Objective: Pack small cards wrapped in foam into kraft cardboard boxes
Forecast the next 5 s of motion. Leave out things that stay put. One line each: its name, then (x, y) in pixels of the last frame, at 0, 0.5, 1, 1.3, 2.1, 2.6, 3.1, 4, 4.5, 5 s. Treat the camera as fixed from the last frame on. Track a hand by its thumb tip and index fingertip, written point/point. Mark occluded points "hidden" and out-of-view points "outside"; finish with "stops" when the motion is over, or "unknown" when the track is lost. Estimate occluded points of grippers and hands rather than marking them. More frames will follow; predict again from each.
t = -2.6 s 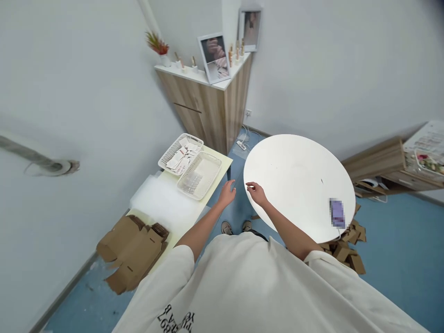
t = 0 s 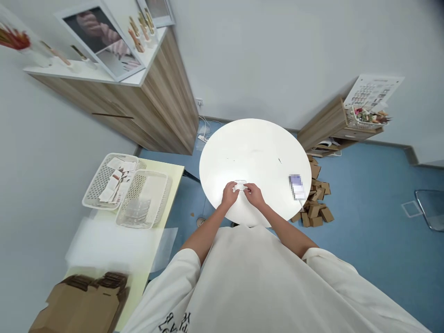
clear plastic case: (240, 186) (252, 191) (251, 191) (249, 191) (251, 186) stops
small printed card: hidden hidden hidden hidden hidden hidden hidden hidden (137, 161) (224, 175)
left hand: (238, 189)/(238, 184) (250, 188)/(249, 188) (250, 188)/(249, 189) (251, 192)/(247, 187) (248, 194)/(248, 189) (208, 182)/(210, 177) (126, 185)/(127, 179) (118, 171)/(111, 168) (144, 165)/(139, 155) (225, 180)/(224, 167)
right hand: (245, 190)/(243, 186) (257, 190)/(253, 190) (258, 190)/(253, 192) (259, 192)/(255, 189) (259, 192)/(256, 189) (220, 180)/(215, 178) (150, 182)/(146, 182) (131, 179)/(128, 180) (152, 163)/(152, 167) (230, 176)/(232, 177)

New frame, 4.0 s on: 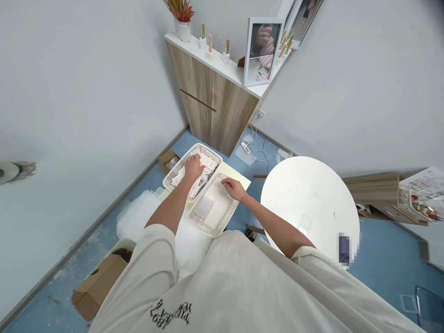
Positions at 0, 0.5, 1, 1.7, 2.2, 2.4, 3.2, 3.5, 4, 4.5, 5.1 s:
small printed card: hidden (250, 177) (310, 220) (313, 236) (313, 234) (313, 234) (307, 229) (306, 228) stops
left hand: (205, 165)/(201, 160) (252, 182)/(247, 169) (303, 222)/(306, 209) (304, 238)/(300, 228) (308, 226)/(305, 217) (311, 225)/(308, 215) (300, 246)/(308, 241) (301, 247)/(308, 239) (297, 244)/(301, 233) (277, 239)/(280, 228) (214, 246)/(218, 237)
right hand: (226, 184)/(221, 184) (255, 181)/(250, 183) (312, 222)/(309, 221) (314, 241)/(310, 240) (319, 229)/(315, 223) (326, 228)/(319, 223) (312, 249)/(309, 236) (311, 250)/(309, 236) (315, 244)/(311, 233) (288, 233)/(282, 224) (230, 240)/(224, 233)

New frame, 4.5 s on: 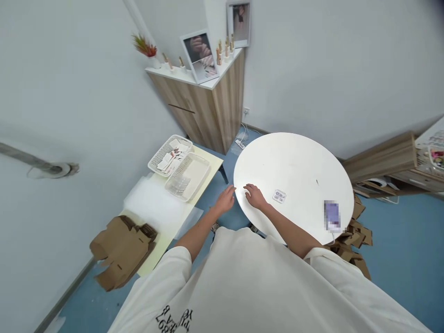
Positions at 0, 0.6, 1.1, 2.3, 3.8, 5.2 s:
white foam sheet: (157, 204) (157, 204) (157, 204) (154, 204) (261, 194) (273, 199)
left hand: (234, 197)/(237, 189) (176, 203)/(179, 196) (172, 224)/(173, 219) (160, 225)/(162, 212) (264, 200)/(264, 192) (266, 196)/(274, 186)
right hand: (247, 193)/(243, 187) (188, 196)/(184, 193) (189, 221)/(185, 222) (172, 223)/(170, 220) (280, 192)/(279, 188) (286, 202)/(290, 191)

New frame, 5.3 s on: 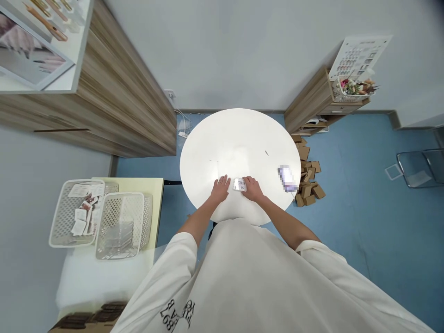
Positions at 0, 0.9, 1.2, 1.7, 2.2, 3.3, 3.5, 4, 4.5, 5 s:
white foam sheet: (236, 187) (235, 190) (235, 190) (234, 179) (235, 177) (235, 178) (236, 179) (235, 181) stops
left hand: (227, 193)/(231, 179) (231, 191)/(231, 179) (232, 189)/(230, 178) (234, 195)/(239, 192) (231, 192)/(236, 185) (232, 190)/(235, 187) (232, 191)/(235, 181) (231, 193)/(234, 181) (232, 200)/(235, 188) (237, 198)/(236, 190)
right hand: (244, 192)/(243, 179) (244, 199)/(241, 197) (243, 198)/(241, 197) (241, 184)/(240, 185) (242, 182)/(242, 178) (242, 189)/(238, 187) (241, 184)/(239, 181) (239, 191)/(238, 181) (240, 196)/(237, 190) (242, 196)/(237, 190)

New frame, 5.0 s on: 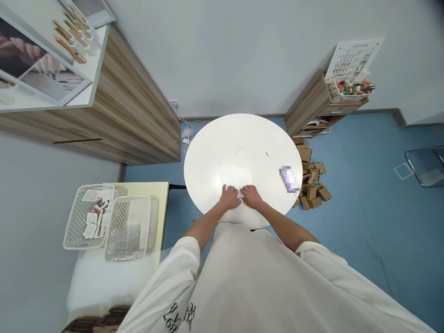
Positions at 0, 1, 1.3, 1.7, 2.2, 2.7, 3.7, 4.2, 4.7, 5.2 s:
white foam sheet: (238, 186) (235, 184) (231, 181) (230, 183) (231, 181) (235, 179) (236, 183) (233, 179) (228, 181) (206, 182)
left hand: (239, 199)/(239, 191) (234, 199)/(240, 189) (232, 198)/(239, 188) (225, 194)/(219, 189) (228, 191)/(225, 190) (236, 190)/(236, 186) (236, 193)/(236, 187) (233, 194)/(232, 183) (226, 193)/(225, 184) (200, 196)/(201, 186)
right hand: (244, 198)/(239, 191) (246, 186)/(252, 183) (244, 187)/(243, 184) (240, 190)/(236, 185) (241, 193)/(235, 186) (243, 193)/(237, 186) (240, 192)/(236, 188) (237, 177)/(235, 173) (231, 185)/(231, 179) (208, 191)/(206, 181)

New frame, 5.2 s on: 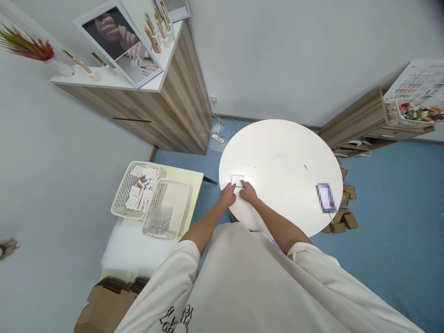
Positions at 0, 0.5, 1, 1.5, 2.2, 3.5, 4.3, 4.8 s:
flat kraft cardboard box blank: (105, 310) (105, 310) (105, 310) (105, 310) (132, 296) (129, 299) (103, 305) (176, 235)
left hand: (234, 194)/(235, 184) (236, 194)/(238, 185) (245, 226)/(243, 215) (218, 274)/(215, 259) outside outside outside (167, 332)/(164, 315)
right hand: (242, 190)/(241, 180) (250, 195)/(249, 188) (259, 223)/(255, 217) (231, 258)/(226, 252) outside/(133, 330) (134, 329)/(130, 323) outside (193, 288)/(181, 274)

